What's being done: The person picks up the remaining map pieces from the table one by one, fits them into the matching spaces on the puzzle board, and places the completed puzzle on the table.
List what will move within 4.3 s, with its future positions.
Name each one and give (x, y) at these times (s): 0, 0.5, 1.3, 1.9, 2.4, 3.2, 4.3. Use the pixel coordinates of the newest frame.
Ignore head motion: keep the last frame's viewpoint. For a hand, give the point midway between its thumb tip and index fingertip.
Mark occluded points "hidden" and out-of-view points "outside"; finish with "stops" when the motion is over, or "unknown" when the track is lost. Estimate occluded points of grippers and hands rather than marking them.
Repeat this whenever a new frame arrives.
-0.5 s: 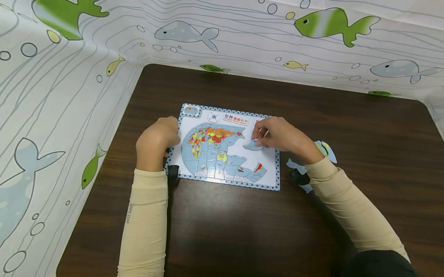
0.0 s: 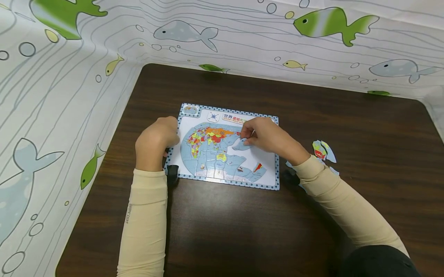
right hand: (241, 143) (234, 143) (236, 142) (237, 140) (239, 139) (261, 136) (290, 162)

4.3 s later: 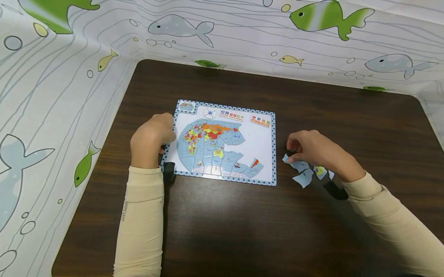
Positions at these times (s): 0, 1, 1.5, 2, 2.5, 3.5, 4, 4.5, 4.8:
long light blue ocean puzzle piece: (296, 163) (294, 162) (290, 159) (280, 154) (270, 152) (249, 150) (239, 148) (235, 150) (236, 150)
right hand: (287, 158) (289, 164) (286, 160) (278, 154) (268, 151) (246, 148) (234, 146) (228, 147) (227, 148)

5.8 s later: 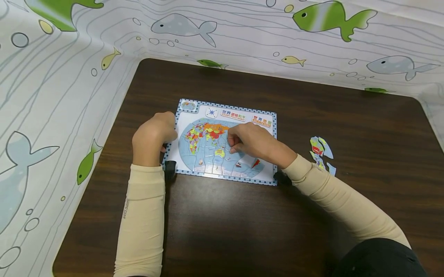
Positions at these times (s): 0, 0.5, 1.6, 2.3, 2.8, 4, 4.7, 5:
red and green North America puzzle piece: (317, 146) (317, 146) (317, 146) (317, 146) (317, 145) (319, 142) (311, 136) (303, 134)
right hand: (228, 150) (231, 148) (279, 135) (303, 142) (313, 147) (319, 140) (312, 133) (303, 131)

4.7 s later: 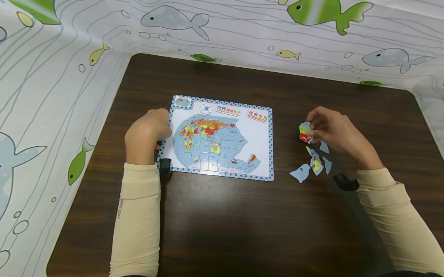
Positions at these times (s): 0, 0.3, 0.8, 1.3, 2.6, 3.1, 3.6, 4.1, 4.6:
red and green North America puzzle piece: (306, 132) (299, 131) (289, 128) (275, 127) (247, 128) (243, 128) stops
right hand: (307, 129) (299, 127) (289, 124) (276, 123) (246, 124) (241, 123) stops

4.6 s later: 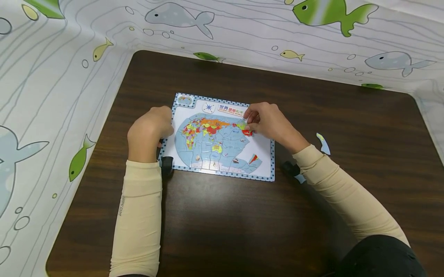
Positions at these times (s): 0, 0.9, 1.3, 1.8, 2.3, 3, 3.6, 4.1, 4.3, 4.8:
curved blue puzzle piece with green patch: (324, 143) (324, 143) (324, 143) (324, 143) (325, 143) (324, 144) (323, 142) (319, 137) (316, 135) (308, 129)
right hand: (243, 123) (270, 122) (287, 125) (309, 129) (327, 140) (324, 143) (324, 142) (317, 136) (315, 134) (306, 128)

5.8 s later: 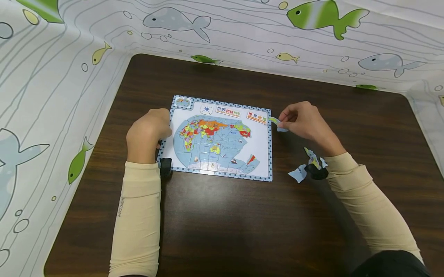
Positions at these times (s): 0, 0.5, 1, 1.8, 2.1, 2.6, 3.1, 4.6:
curved blue puzzle piece with green patch: (278, 124) (266, 121) (257, 123) (252, 128) stops
right hand: (278, 123) (265, 120) (256, 123) (250, 126) (250, 126) (250, 127) (256, 131) (306, 151)

